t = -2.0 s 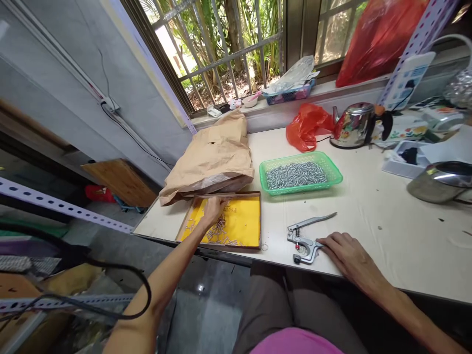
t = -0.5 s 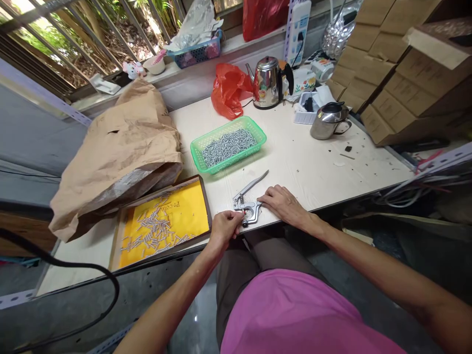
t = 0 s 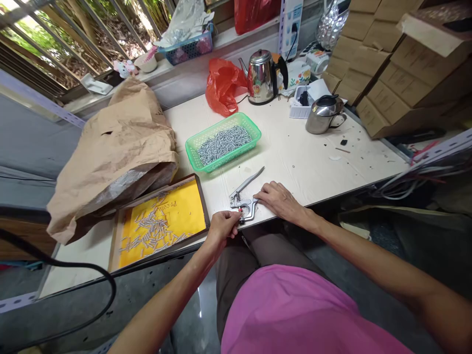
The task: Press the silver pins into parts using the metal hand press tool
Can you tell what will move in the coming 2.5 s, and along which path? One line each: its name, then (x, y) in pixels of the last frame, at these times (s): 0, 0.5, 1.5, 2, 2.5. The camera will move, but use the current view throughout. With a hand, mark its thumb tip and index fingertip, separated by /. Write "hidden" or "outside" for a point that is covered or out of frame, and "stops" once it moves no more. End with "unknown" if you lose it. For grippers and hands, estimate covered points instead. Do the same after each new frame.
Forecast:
right hand: (259, 200)/(256, 198) (260, 202)/(256, 201) (262, 207)/(249, 180) (263, 205)/(255, 185) (263, 203)/(259, 189)

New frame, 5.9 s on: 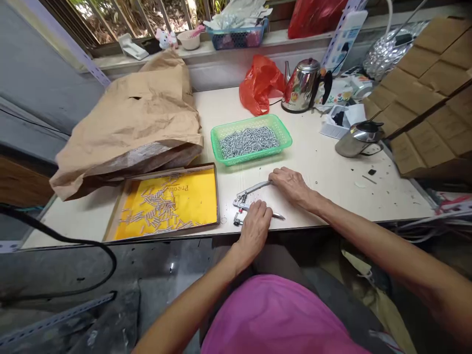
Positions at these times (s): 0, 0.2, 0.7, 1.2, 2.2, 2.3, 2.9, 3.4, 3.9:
metal hand press tool: (249, 201) (244, 208) (250, 216) (249, 208) (256, 201) (256, 201) (256, 205) (254, 204) (264, 197)
left hand: (265, 218)/(271, 214) (272, 223)/(278, 216) (175, 206)/(179, 208) (164, 195)/(167, 200) (253, 214)/(246, 221) (254, 215)/(246, 221) (257, 220)/(247, 225) (252, 215)/(246, 221) (266, 204)/(264, 189)
right hand: (276, 181)/(274, 185) (252, 196)/(252, 201) (231, 201)/(230, 205) (252, 178)/(250, 180) (272, 201)/(272, 205) (272, 201)/(272, 205) (272, 210)/(257, 180) (270, 205)/(267, 191) (272, 204)/(270, 189)

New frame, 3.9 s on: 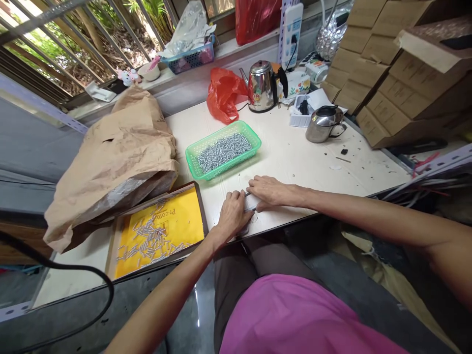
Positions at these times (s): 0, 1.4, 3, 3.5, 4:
metal hand press tool: (248, 205) (239, 222) stops
left hand: (251, 211)/(247, 197) (280, 243)/(274, 225) (154, 249)/(161, 246) (157, 233)/(162, 230) (214, 221)/(213, 224)
right hand: (257, 209)/(253, 195) (229, 227)/(231, 229) (227, 299)/(185, 323) unknown

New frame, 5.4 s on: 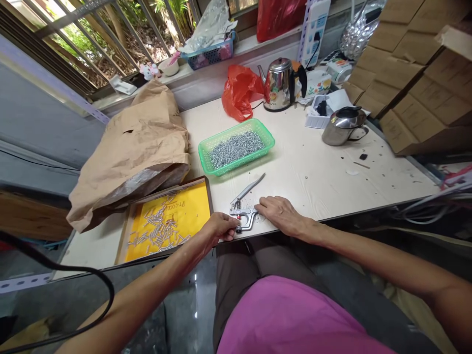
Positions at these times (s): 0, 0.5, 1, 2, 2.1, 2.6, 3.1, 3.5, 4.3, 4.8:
metal hand press tool: (246, 208) (246, 212) (247, 212) (255, 205) (254, 204) (253, 201) (242, 206) (240, 210) (238, 214) (241, 209)
left hand: (246, 223)/(239, 227) (249, 226)/(240, 232) (250, 227)/(241, 233) (260, 211)/(255, 196) (260, 208)/(255, 198) (256, 198)/(254, 198) (268, 217)/(270, 206) (266, 242)/(270, 238) (170, 228)/(174, 231) (224, 217)/(225, 222)
right hand: (265, 211)/(262, 214) (264, 220)/(250, 188) (260, 215)/(252, 192) (264, 211)/(258, 196) (262, 207)/(259, 197) (256, 197)/(260, 195) (257, 181)/(257, 182) (236, 222)/(240, 224) (221, 157)/(215, 149) (258, 210)/(260, 212)

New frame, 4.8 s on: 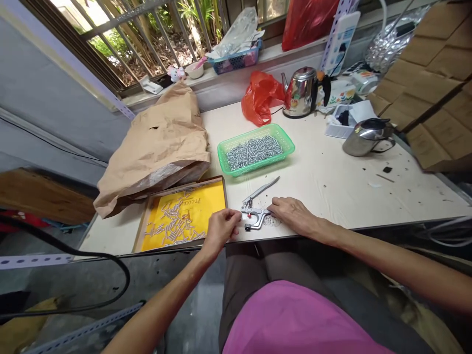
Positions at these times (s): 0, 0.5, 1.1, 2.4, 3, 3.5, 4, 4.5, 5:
metal hand press tool: (258, 209) (262, 210) (262, 211) (268, 206) (272, 204) (268, 202) (258, 213) stops
small silver pin: (242, 213) (254, 219) (253, 222) hidden hidden hidden hidden hidden hidden
left hand: (242, 215)/(242, 220) (257, 217)/(254, 224) (259, 222)/(253, 227) (268, 218)/(267, 201) (276, 210)/(272, 200) (275, 211)/(277, 200) (299, 231)/(297, 215) (300, 242)/(297, 223) (184, 221)/(189, 226)
right hand: (275, 212)/(275, 215) (278, 211)/(277, 214) (276, 215)/(274, 210) (278, 213)/(274, 198) (283, 208)/(281, 200) (281, 206)/(277, 195) (263, 196)/(260, 196) (223, 198)/(219, 201) (255, 173)/(249, 165)

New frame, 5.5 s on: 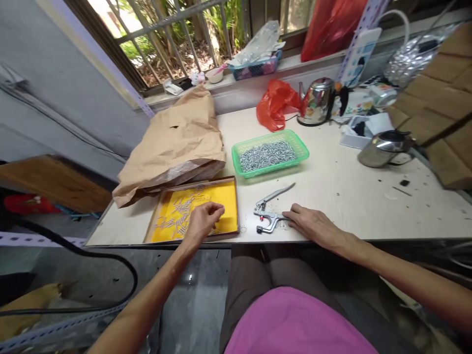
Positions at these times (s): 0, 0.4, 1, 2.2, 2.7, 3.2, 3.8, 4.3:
metal hand press tool: (271, 214) (278, 213) (279, 213) (279, 213) (275, 213) (277, 214) (280, 214) (281, 211)
small silver pin: hidden (265, 219) (268, 223) (271, 227) (270, 226) (271, 227) (271, 227) hidden
left hand: (223, 210)/(223, 211) (268, 219)/(263, 226) (273, 223)/(267, 229) (276, 227)/(268, 234) (274, 228)/(268, 233) (277, 228)/(268, 234) (280, 226)/(270, 233) (279, 223)/(277, 206)
right hand: (291, 221)/(286, 221) (301, 217)/(298, 219) (302, 216)/(298, 218) (302, 217)/(297, 219) (284, 187)/(284, 190) (289, 190)/(289, 193) (294, 221)/(293, 200) (290, 218)/(288, 204)

